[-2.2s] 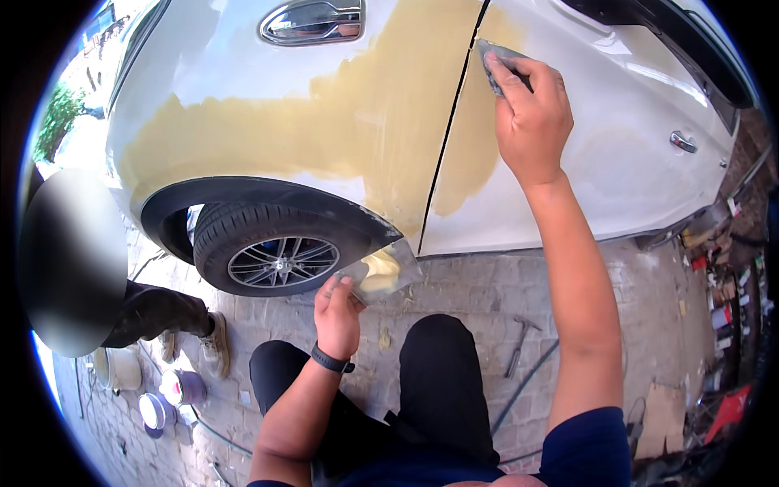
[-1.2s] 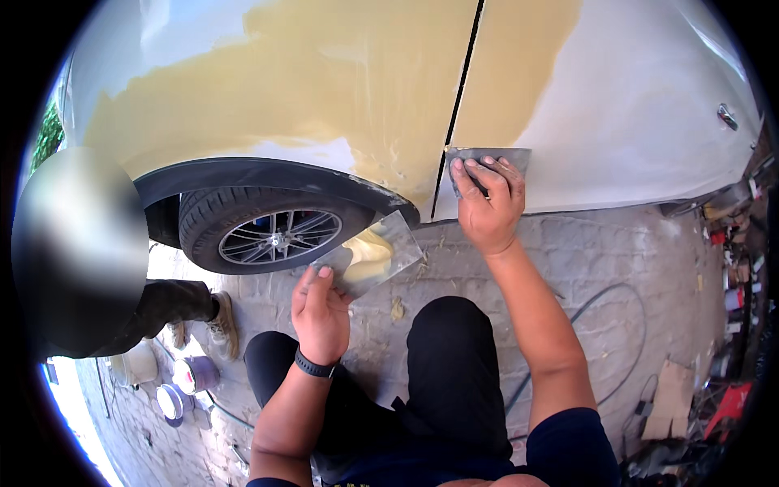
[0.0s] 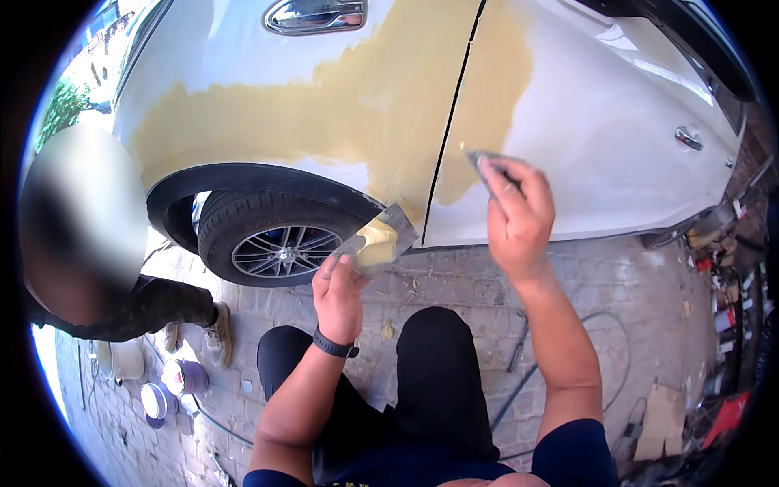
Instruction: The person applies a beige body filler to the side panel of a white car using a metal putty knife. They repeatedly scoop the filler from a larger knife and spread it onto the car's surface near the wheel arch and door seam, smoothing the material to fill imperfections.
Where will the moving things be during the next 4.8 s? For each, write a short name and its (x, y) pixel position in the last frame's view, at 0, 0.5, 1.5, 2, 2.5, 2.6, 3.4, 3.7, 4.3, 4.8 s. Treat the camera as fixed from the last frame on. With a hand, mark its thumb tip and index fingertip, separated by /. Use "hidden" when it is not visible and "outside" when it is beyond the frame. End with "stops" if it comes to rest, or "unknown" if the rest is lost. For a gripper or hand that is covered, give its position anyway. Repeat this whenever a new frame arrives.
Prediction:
small metal putty spreader: (489, 170) (504, 49) (470, 197) (464, 227) (411, 267) (397, 283) (509, 35) (499, 110) (470, 193) (455, 228)
larger metal knife with beige filler: (377, 242) (386, 255) (369, 257) (370, 255) (384, 256) (381, 255) (380, 258) (372, 258) stops
left hand: (344, 258)/(359, 248) (354, 266)/(369, 255) (328, 275)/(342, 261) (332, 270)/(347, 257) (355, 272)/(371, 261) (351, 271)/(367, 260) (345, 271)/(362, 258) (337, 273)/(353, 257) (327, 278)/(339, 266) (333, 276)/(347, 270)
right hand: (498, 186)/(484, 162) (514, 69)/(495, 44) (446, 205)/(444, 199) (458, 241)/(448, 227) (413, 291)/(394, 271) (401, 302)/(383, 289) (524, 61)/(500, 28) (493, 130)/(474, 106) (444, 200)/(443, 196) (436, 239)/(434, 233)

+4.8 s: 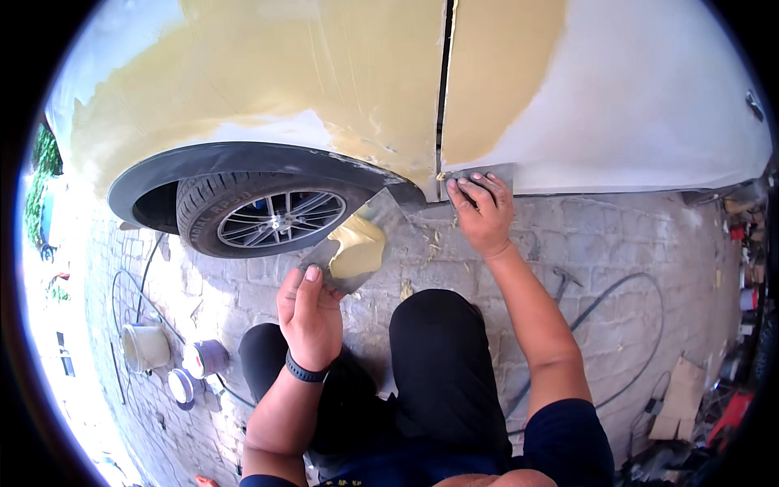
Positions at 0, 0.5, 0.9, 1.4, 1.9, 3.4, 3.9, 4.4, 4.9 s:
small metal putty spreader: (478, 178) (483, 282) (524, 302) hidden outside (477, 198) (438, 349) outside hidden
larger metal knife with beige filler: (357, 243) (419, 292) (396, 298) (359, 293) (360, 290) (362, 282) (346, 346) (356, 315) (359, 307)
left hand: (309, 268)/(327, 258) (358, 272)/(384, 267) (333, 285)/(364, 264) (302, 287)/(322, 270) (303, 283)/(320, 269) (311, 278)/(330, 265) (278, 329)/(301, 320) (316, 312)/(332, 304) (322, 303)/(336, 296)
right hand: (455, 193)/(451, 186) (506, 292)/(484, 270) (539, 284)/(524, 275) unknown

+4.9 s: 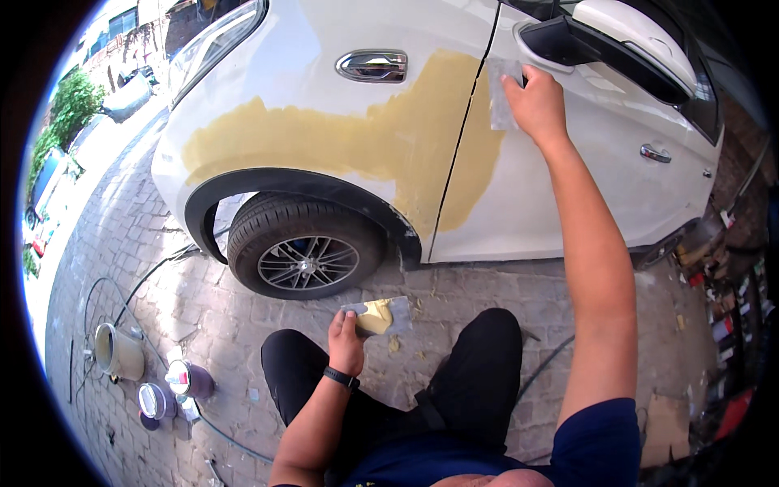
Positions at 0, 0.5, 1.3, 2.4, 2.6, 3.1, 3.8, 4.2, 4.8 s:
small metal putty spreader: (503, 93) (457, 181) (448, 335) (429, 329) (420, 333) (424, 324) (391, 300) (415, 279) (482, 97)
larger metal knife with beige filler: (377, 317) (378, 318) (398, 322) (400, 347) (385, 345) (363, 320) (355, 297) (343, 255) (342, 266)
left hand: (351, 311)/(360, 309) (348, 313)/(360, 311) (368, 310)/(382, 307) (365, 331)/(370, 344) (349, 326)/(357, 338) (328, 314)/(345, 316) (328, 311)/(346, 303) (306, 274)/(322, 273) (314, 274)/(327, 269)
right hand: (505, 77)/(529, 93) (463, 185)/(468, 188) (458, 329)/(453, 329) (440, 337)/(434, 328) (434, 342)/(429, 334) (432, 313)/(429, 315) (397, 320)/(380, 310) (429, 290)/(420, 277) (492, 103)/(488, 90)

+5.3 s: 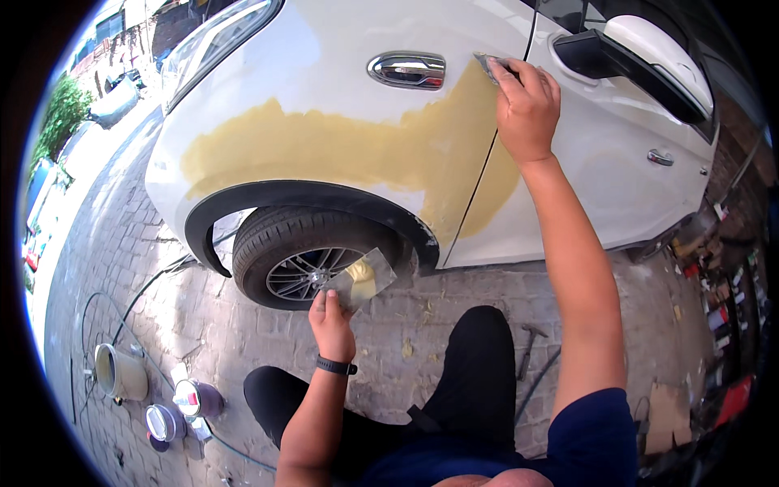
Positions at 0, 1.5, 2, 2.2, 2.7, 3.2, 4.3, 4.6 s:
small metal putty spreader: (494, 69) (477, 78) (444, 144) (452, 115) (451, 149) (421, 272) (430, 290) (423, 278)
larger metal knife with beige filler: (360, 279) (362, 283) (359, 283) (358, 283) (359, 283) (396, 306) (402, 284) (395, 273)
left hand: (329, 291)/(340, 284) (330, 292)/(343, 288) (328, 293)/(341, 289) (328, 292)/(341, 289) (328, 293)/(341, 289) (358, 297)/(370, 301) (384, 294)/(392, 284) (375, 287)/(384, 277)
right hand: (505, 83)/(490, 65) (485, 93)/(473, 76) (459, 154)/(443, 139) (460, 129)/(439, 117) (447, 166)/(429, 153) (440, 271)/(428, 254) (528, 262)/(501, 251) (589, 445)/(552, 477)

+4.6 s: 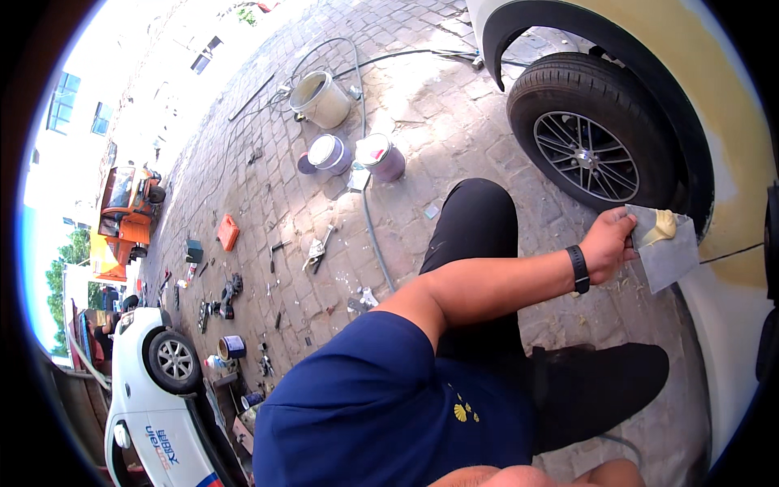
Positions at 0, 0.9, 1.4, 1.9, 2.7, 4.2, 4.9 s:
small metal putty spreader: (669, 258) (661, 278) (658, 293) (681, 312) (661, 276) hidden hidden
larger metal knife with beige filler: (657, 225) (663, 244) (654, 265) (646, 292) (662, 234) stops
left hand: (633, 216)/(647, 217) (642, 227)/(652, 232) (648, 258)/(657, 256) (649, 250)/(646, 262) (641, 207)/(648, 219) (640, 213)/(644, 225) (640, 214)/(643, 227)

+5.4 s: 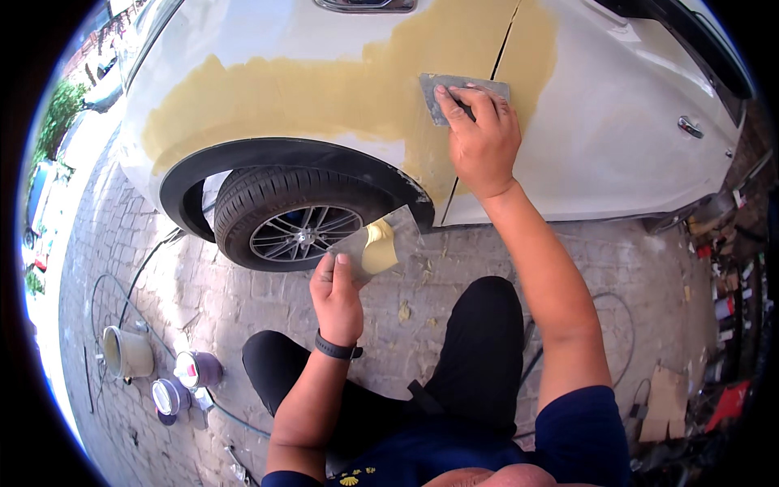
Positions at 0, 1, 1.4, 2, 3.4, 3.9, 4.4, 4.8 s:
small metal putty spreader: (460, 96) (407, 242) outside (469, 85) (402, 204) (487, 5) (448, 93) (428, 165)
larger metal knife with beige filler: (376, 247) (361, 223) (377, 236) (367, 249) (344, 224) (357, 236) (346, 240) (338, 246)
left hand: (341, 255)/(356, 254) (326, 241)/(340, 245) (344, 246)/(354, 261) (331, 260)/(346, 249) (314, 241)/(330, 247) (322, 249)/(337, 242) (309, 257)/(324, 247) (302, 260)/(317, 253)
right hand: (453, 110)/(441, 94) (430, 242)/(407, 229) (513, 18)/outside (472, 100)/(453, 83) (439, 203)/(416, 185) (509, 21)/outside (450, 112)/(429, 92) (420, 175)/(406, 161)

